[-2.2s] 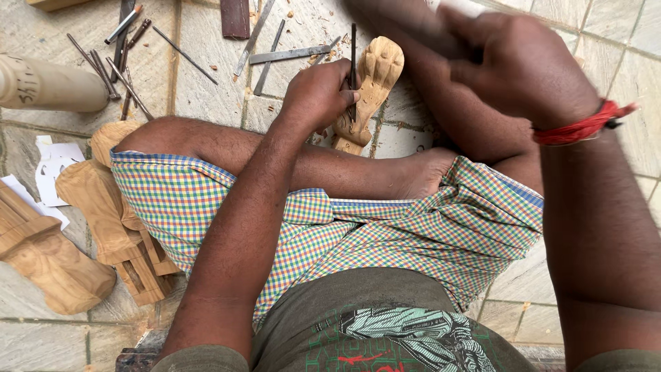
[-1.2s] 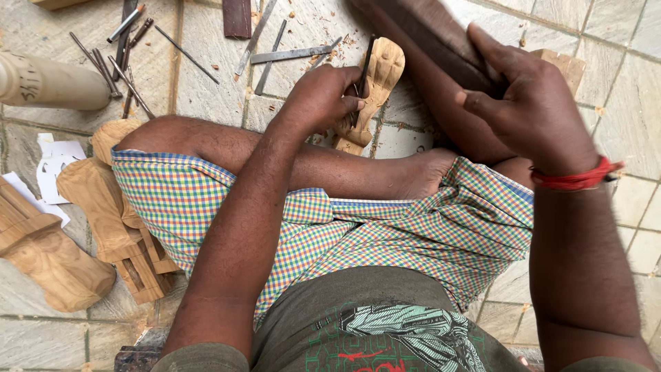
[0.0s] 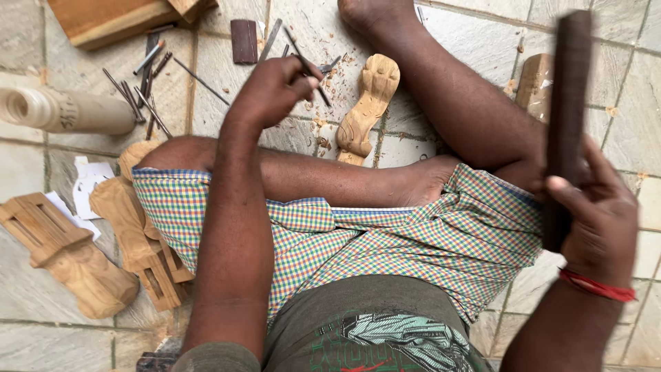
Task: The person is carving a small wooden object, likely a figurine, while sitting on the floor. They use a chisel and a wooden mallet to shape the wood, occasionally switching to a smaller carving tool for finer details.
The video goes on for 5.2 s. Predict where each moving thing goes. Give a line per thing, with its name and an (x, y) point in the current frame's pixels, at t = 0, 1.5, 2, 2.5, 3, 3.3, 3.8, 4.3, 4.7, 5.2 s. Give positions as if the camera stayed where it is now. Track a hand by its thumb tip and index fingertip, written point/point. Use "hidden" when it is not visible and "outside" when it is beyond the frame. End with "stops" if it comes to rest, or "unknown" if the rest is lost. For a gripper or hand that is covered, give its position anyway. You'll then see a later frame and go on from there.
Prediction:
dark wooden mallet stick: (567, 129) (565, 219) (571, 196) (460, 141) (490, 144) (594, 195) (541, 215) (608, 225) stops
thin dark chisel: (307, 66) (231, 84) stops
wide flat steel chisel: (322, 69) (371, 103) (392, 125) (390, 131) (375, 107) (355, 103) (350, 147) (403, 179) (420, 141) (389, 139)
left hand: (312, 84)/(314, 82) (371, 105)/(379, 96) (381, 132)/(389, 131) (384, 138)/(394, 133) (368, 115)/(374, 117) (358, 113)/(355, 106) (351, 155)/(356, 149) (396, 195)/(407, 183) (372, 160)/(335, 121) (371, 156)/(339, 141)
right hand: (550, 184)/(579, 141) (541, 225)/(540, 221) (535, 202)/(578, 182) (423, 196)/(472, 155) (453, 196)/(493, 154) (564, 203)/(580, 195) (521, 237)/(523, 231) (425, 170)/(404, 173) (419, 140)/(411, 133) (387, 145)/(387, 134)

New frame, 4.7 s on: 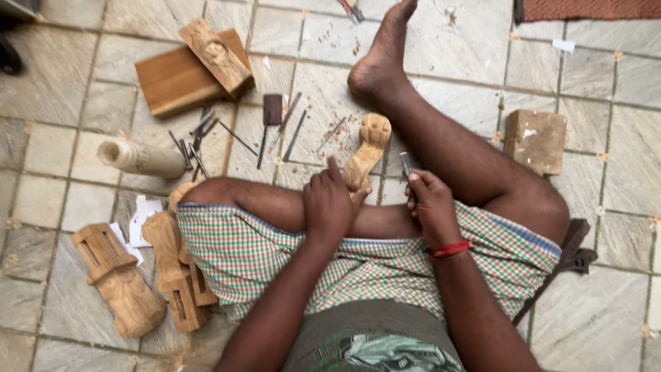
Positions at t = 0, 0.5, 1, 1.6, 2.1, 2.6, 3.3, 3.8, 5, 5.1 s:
wide flat steel chisel: (410, 178) (381, 175) (371, 170) (370, 169) (369, 170) (367, 167) (368, 166) (369, 169) (366, 164) (367, 163)
paw-shaped wooden carving: (366, 155) (373, 149) (366, 138) stops
left hand: (369, 193)/(337, 161) (370, 192)/(345, 180) (379, 212)/(369, 184) (373, 213)/(366, 200) (376, 212)/(367, 195) (375, 212)/(365, 196) (377, 210)/(364, 198) (379, 212)/(367, 193) (379, 207)/(365, 195) (378, 206)/(365, 190)
right hand: (408, 176)/(402, 171) (380, 179)/(379, 171) (373, 178)/(374, 172) (373, 176)/(375, 172) (369, 173)/(372, 169) (367, 170)/(371, 168) stops

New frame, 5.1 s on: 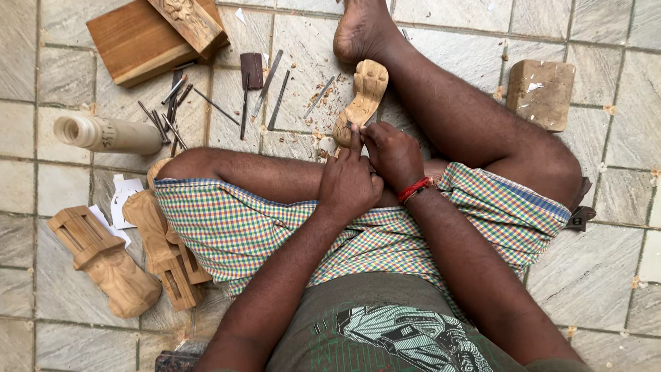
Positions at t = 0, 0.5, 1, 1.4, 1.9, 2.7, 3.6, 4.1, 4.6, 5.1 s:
wide flat steel chisel: (358, 131) (353, 121) (350, 120) (347, 116) (353, 119) (350, 117) (348, 115) (350, 117) (357, 132) (360, 128)
left hand: (373, 178)/(358, 161) (369, 172)/(354, 151) (368, 168)/(352, 140) (367, 166)/(348, 135) (368, 165)/(354, 136) (364, 166)/(351, 142) (362, 163)/(349, 129) (361, 162)/(349, 128) (368, 171)/(358, 155) (367, 168)/(359, 157)
right hand: (362, 136)/(368, 136) (358, 129)/(364, 129) (353, 124)/(358, 122) (350, 123)/(358, 123) (354, 121)/(359, 120) (355, 124)/(361, 125) (353, 122)/(358, 120) (353, 121)/(359, 122) (363, 138)/(366, 137) (364, 134)/(367, 133)

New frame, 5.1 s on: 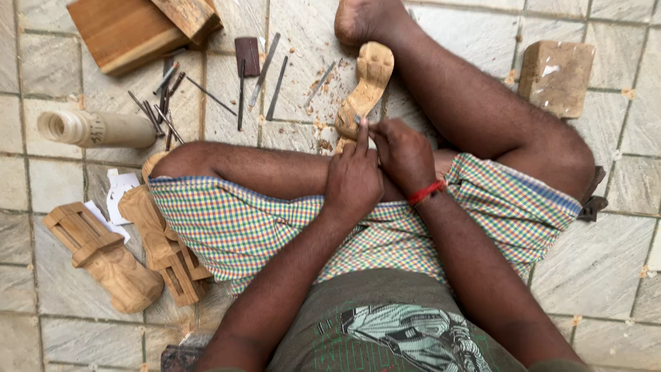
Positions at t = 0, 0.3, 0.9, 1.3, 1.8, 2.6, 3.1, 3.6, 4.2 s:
wide flat steel chisel: (367, 125) (367, 123) (364, 123) (364, 124) (364, 122) (362, 114) (366, 110) (366, 107) (361, 116)
left hand: (374, 167)/(365, 155) (375, 166)/(365, 155) (376, 166)/(366, 153) (373, 164)/(364, 151) (373, 162)/(363, 145) (370, 157)/(361, 131) (372, 158)/(364, 128) (372, 157)/(364, 124) (375, 160)/(364, 147)
right hand: (371, 133)/(375, 131) (371, 130)/(376, 130) (371, 131)/(374, 126) (369, 128)/(374, 124) (368, 126)/(372, 121) (366, 122)/(369, 118) (373, 118)/(374, 116) (369, 116)/(371, 111) (368, 125)/(369, 120)

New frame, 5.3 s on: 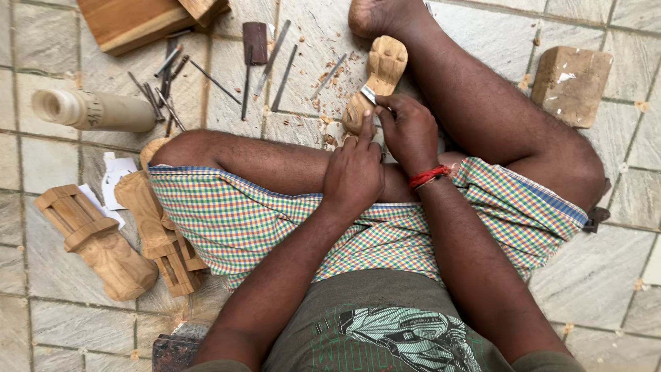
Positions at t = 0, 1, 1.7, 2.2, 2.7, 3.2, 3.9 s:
dark wooden mallet stick: (604, 188) hidden hidden (620, 229) (495, 72) (449, 58) (472, 67)
wide flat steel chisel: (378, 102) (414, 122) (359, 50) (377, 64) (383, 71) (381, 73) (382, 77)
left hand: (374, 161)/(369, 155) (374, 163)/(379, 146) (361, 78)/(366, 71) (371, 90)/(372, 83) (374, 95)/(372, 91) stops
right hand: (377, 105)/(376, 96) (414, 134)/(413, 123) (612, 218)/(619, 223) (582, 237)/(588, 238) (482, 130)/(518, 74) (476, 124)/(491, 67) (473, 124)/(496, 59)

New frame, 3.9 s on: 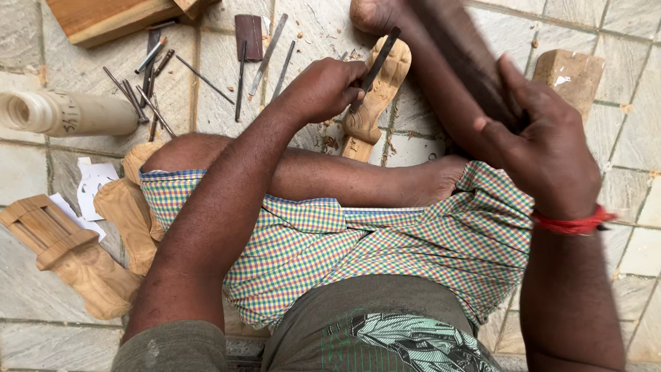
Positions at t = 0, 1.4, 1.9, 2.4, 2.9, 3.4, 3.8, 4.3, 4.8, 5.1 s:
dark wooden mallet stick: (470, 62) (446, 66) (493, 69) (443, 76) (443, 91) (475, 92) (440, 83) (491, 97) (449, 112) (457, 117)
wide flat steel chisel: (375, 69) (374, 72) (380, 74) (379, 80) (380, 85) (378, 76) (380, 85) (387, 84) (383, 98) (384, 94)
left hand: (364, 93)/(361, 89) (366, 91)/(368, 77) (367, 97)/(364, 92) (367, 100)/(366, 91) (366, 103)/(367, 98) (368, 98)/(361, 92) (370, 102)/(368, 93) (369, 104)/(369, 103) (369, 110)/(371, 108) (371, 110)/(372, 108)
right hand: (473, 122)/(499, 54) (472, 126)/(496, 69) (477, 124)/(511, 58) (468, 148)/(501, 91) (465, 167)/(498, 113) (478, 168)/(515, 121) (464, 154)/(497, 102) (468, 159)/(508, 107) (453, 180)/(487, 132) (454, 186)/(494, 143)

